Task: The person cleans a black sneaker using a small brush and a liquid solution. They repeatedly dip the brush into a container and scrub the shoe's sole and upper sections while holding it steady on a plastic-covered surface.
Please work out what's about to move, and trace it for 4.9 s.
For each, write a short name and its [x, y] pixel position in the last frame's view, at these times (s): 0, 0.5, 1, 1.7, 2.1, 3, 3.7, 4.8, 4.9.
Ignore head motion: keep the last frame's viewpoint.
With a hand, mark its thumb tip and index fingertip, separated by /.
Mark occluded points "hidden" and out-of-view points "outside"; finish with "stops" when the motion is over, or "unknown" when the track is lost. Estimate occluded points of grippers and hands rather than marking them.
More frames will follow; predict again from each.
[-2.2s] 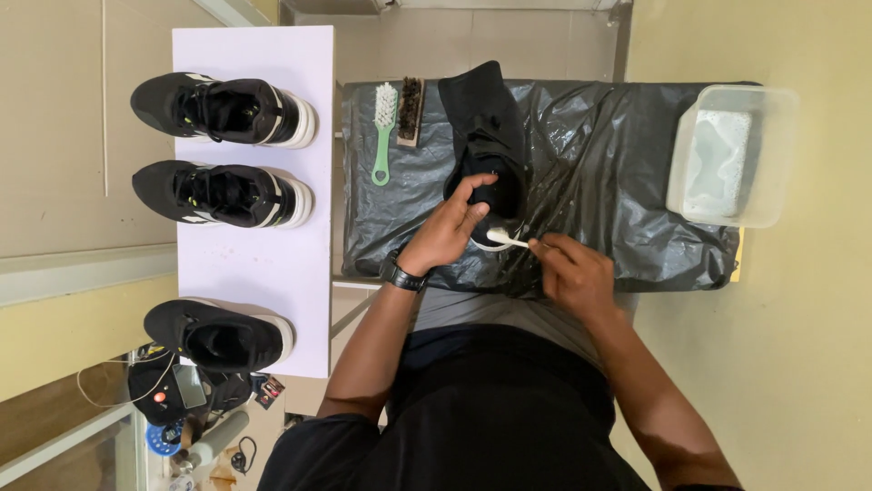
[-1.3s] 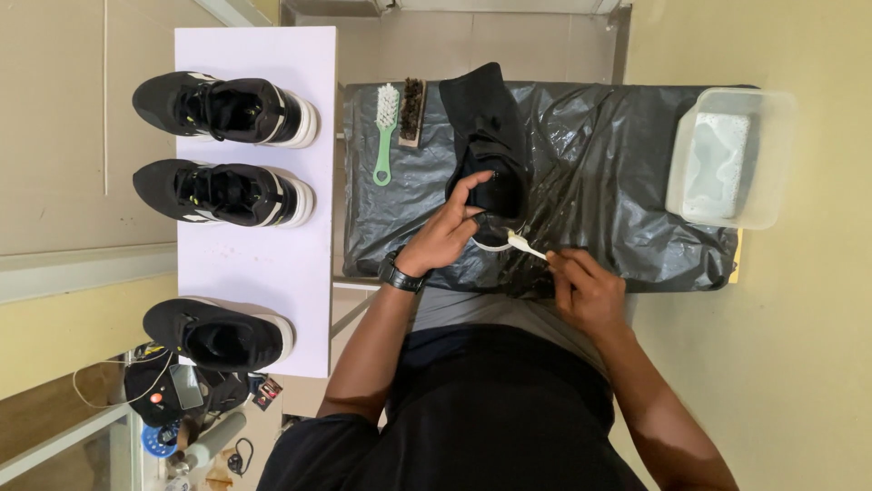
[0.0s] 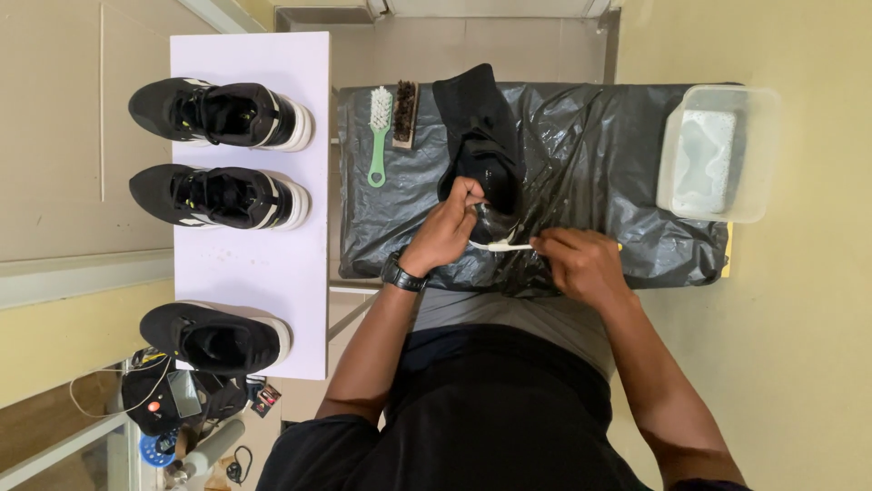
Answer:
white and yellow toothbrush: [534, 247] [528, 237] [532, 240] [522, 233] [533, 246] [545, 242] [503, 239] [506, 237] [516, 243]
right hand: [547, 245]/[539, 251] [545, 234]/[535, 243] [547, 235]/[533, 243] [536, 234]/[527, 241] [545, 251]/[539, 254] [548, 247]/[548, 248] [506, 244]/[505, 245] [508, 242]/[508, 243] [515, 248]/[517, 250]

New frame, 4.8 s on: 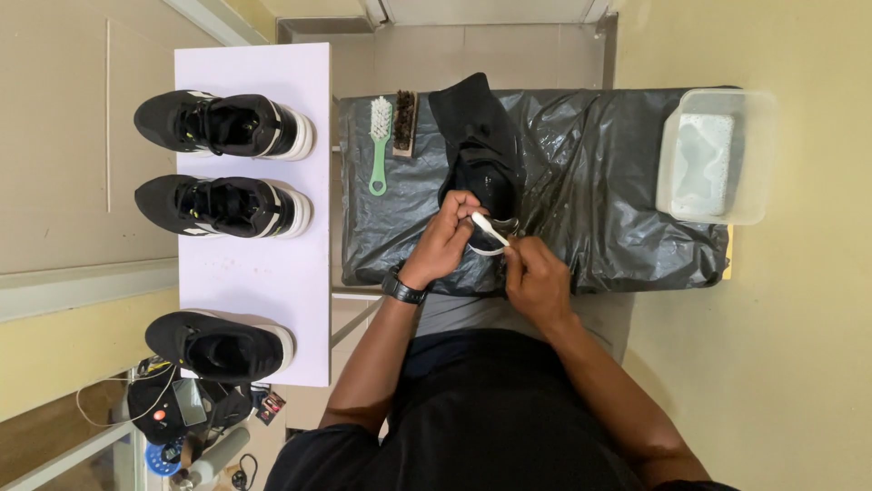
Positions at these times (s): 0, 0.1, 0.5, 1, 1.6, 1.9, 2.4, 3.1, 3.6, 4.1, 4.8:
black sneaker with velcro straps: [484, 166] [482, 164] [483, 163] [485, 163] [528, 174] [514, 173] stops
white and yellow toothbrush: [505, 243] [516, 249] [551, 255] [550, 261] [538, 263] [516, 256] [549, 218] [715, 159] [667, 186] [528, 231] [545, 218]
left hand: [466, 222]/[476, 204] [465, 222]/[474, 205] [466, 226]/[478, 202] [497, 238]/[506, 215] [494, 243]/[493, 221] [496, 254]/[478, 217] [497, 252]/[484, 212] [499, 251]/[486, 214] [500, 249]/[483, 209] [502, 248]/[482, 203] [509, 250]/[492, 206]
right hand: [507, 247]/[508, 248] [515, 254]/[517, 256] [553, 260]/[553, 263] [553, 264]/[550, 261] [541, 266]/[543, 265] [520, 260]/[520, 258] [554, 225]/[552, 225] [730, 184]/[720, 162] [670, 207]/[673, 185] [543, 244]/[532, 244] [554, 238]/[546, 234]

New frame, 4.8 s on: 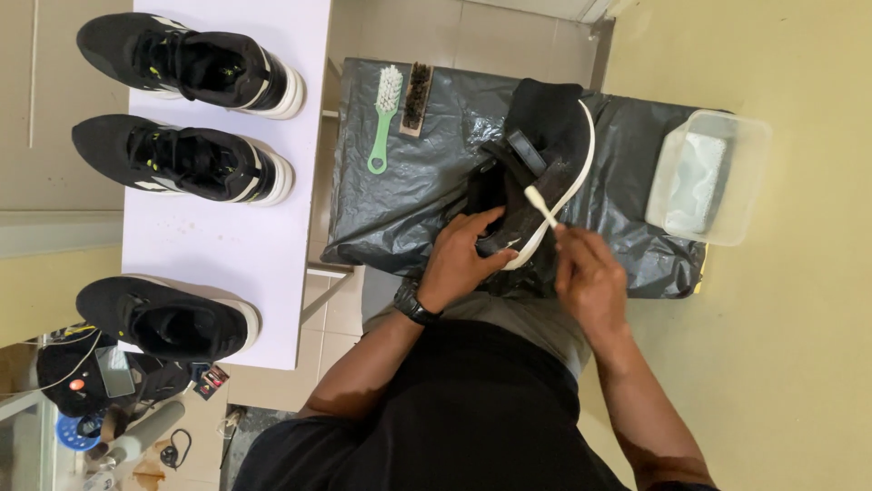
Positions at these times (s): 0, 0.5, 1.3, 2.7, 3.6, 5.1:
white and yellow toothbrush: [553, 222] [548, 235] [557, 226] [542, 249] [594, 199] [552, 246]
left hand: [515, 251]/[501, 204] [511, 250]/[495, 204] [516, 251]/[505, 209] [510, 248]/[502, 208] [499, 243]/[492, 205] [490, 241]/[494, 205]
right hand: [559, 243]/[552, 239] [555, 250]/[549, 249] [561, 247]/[554, 239] [550, 268]/[541, 262] [604, 227]/[593, 212] [566, 269]/[552, 258]

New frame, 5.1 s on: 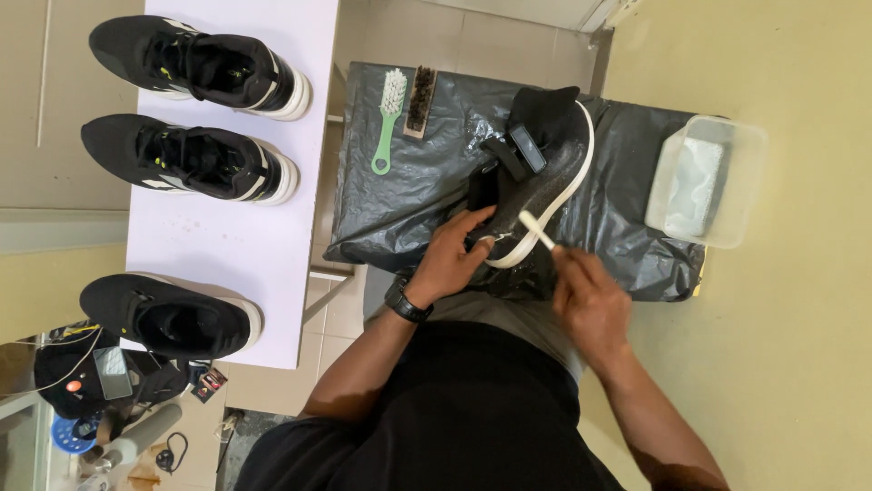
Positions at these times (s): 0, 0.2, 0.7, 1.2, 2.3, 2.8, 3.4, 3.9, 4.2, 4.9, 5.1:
black sneaker with velcro straps: [534, 179] [533, 177] [531, 175] [532, 175] [547, 183] stops
white and yellow toothbrush: [552, 245] [527, 272] [561, 232] [515, 271] [558, 223] [560, 239] [553, 229] [555, 247] [557, 219] [560, 255] [559, 235]
left hand: [490, 239]/[495, 204] [487, 237]/[492, 202] [481, 236]/[490, 202] [477, 236]/[493, 203] [529, 258]/[535, 227] [531, 259]/[540, 233] [520, 259]/[528, 233] [521, 270]/[529, 247] [524, 267]/[529, 245] stops
right hand: [565, 268]/[552, 257] [540, 290]/[529, 279] [574, 250]/[564, 244] [524, 285]/[516, 279] [564, 238]/[558, 233] [569, 254]/[559, 252] [563, 250]/[553, 242] [569, 265]/[558, 264] [569, 238]/[557, 228] [573, 275]/[563, 272] [571, 253]/[560, 246]

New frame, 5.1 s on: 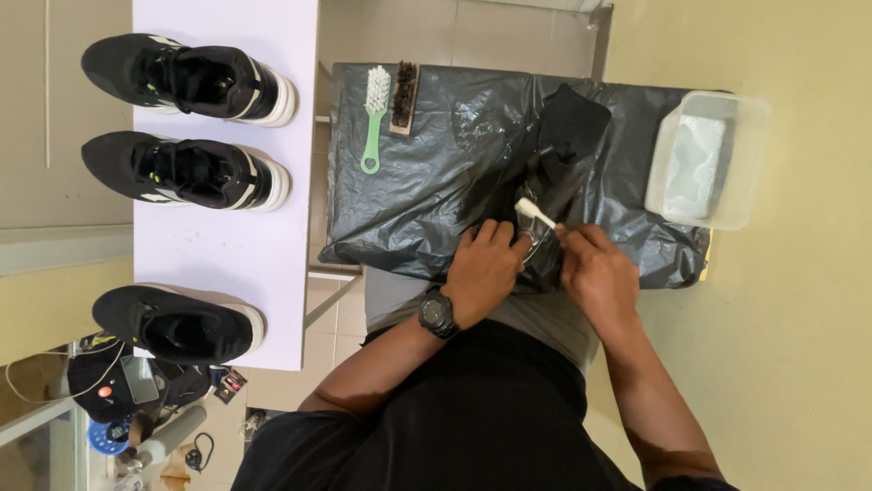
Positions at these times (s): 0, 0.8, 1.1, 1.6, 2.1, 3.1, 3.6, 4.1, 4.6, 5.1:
white and yellow toothbrush: [555, 226] [575, 234] [569, 211] [678, 196] [703, 172] [702, 207] [565, 209] [562, 214] [567, 215] [560, 211]
left hand: [524, 259]/[525, 241] [527, 256]/[529, 233] [522, 252]/[524, 238] [531, 218]/[544, 202] [534, 203]/[544, 198] [533, 216]/[528, 199] [536, 216]/[537, 193] [527, 221]/[530, 198] [529, 218]/[550, 160] [524, 222]/[547, 157]
right hand: [568, 244]/[557, 237] [595, 253]/[578, 245] [578, 226]/[568, 221] [689, 228]/[682, 203] [717, 196]/[702, 181] [706, 237]/[706, 212] [575, 232]/[567, 216] stops

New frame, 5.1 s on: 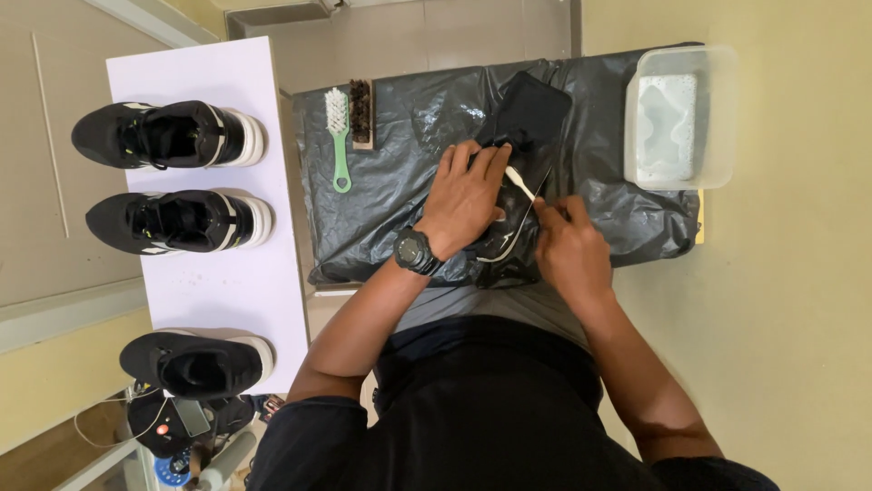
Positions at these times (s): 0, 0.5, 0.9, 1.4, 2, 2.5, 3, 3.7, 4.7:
white and yellow toothbrush: [533, 198] [538, 210] [529, 184] [562, 211] [556, 207] [570, 201] [677, 135] [555, 183] [553, 183]
left hand: [499, 214]/[506, 147] [500, 212]/[505, 146] [501, 212]/[507, 145] [511, 206]/[518, 148] [547, 140]/[548, 130] [501, 171]/[516, 139] [488, 173]/[511, 148] stops
right hand: [551, 223]/[535, 204] [554, 232]/[540, 221] [542, 203]/[528, 186] [578, 236]/[563, 217] [572, 234]/[558, 214] [583, 229]/[571, 211] [694, 158]/[682, 134] [567, 204]/[560, 185] [568, 204]/[556, 186]

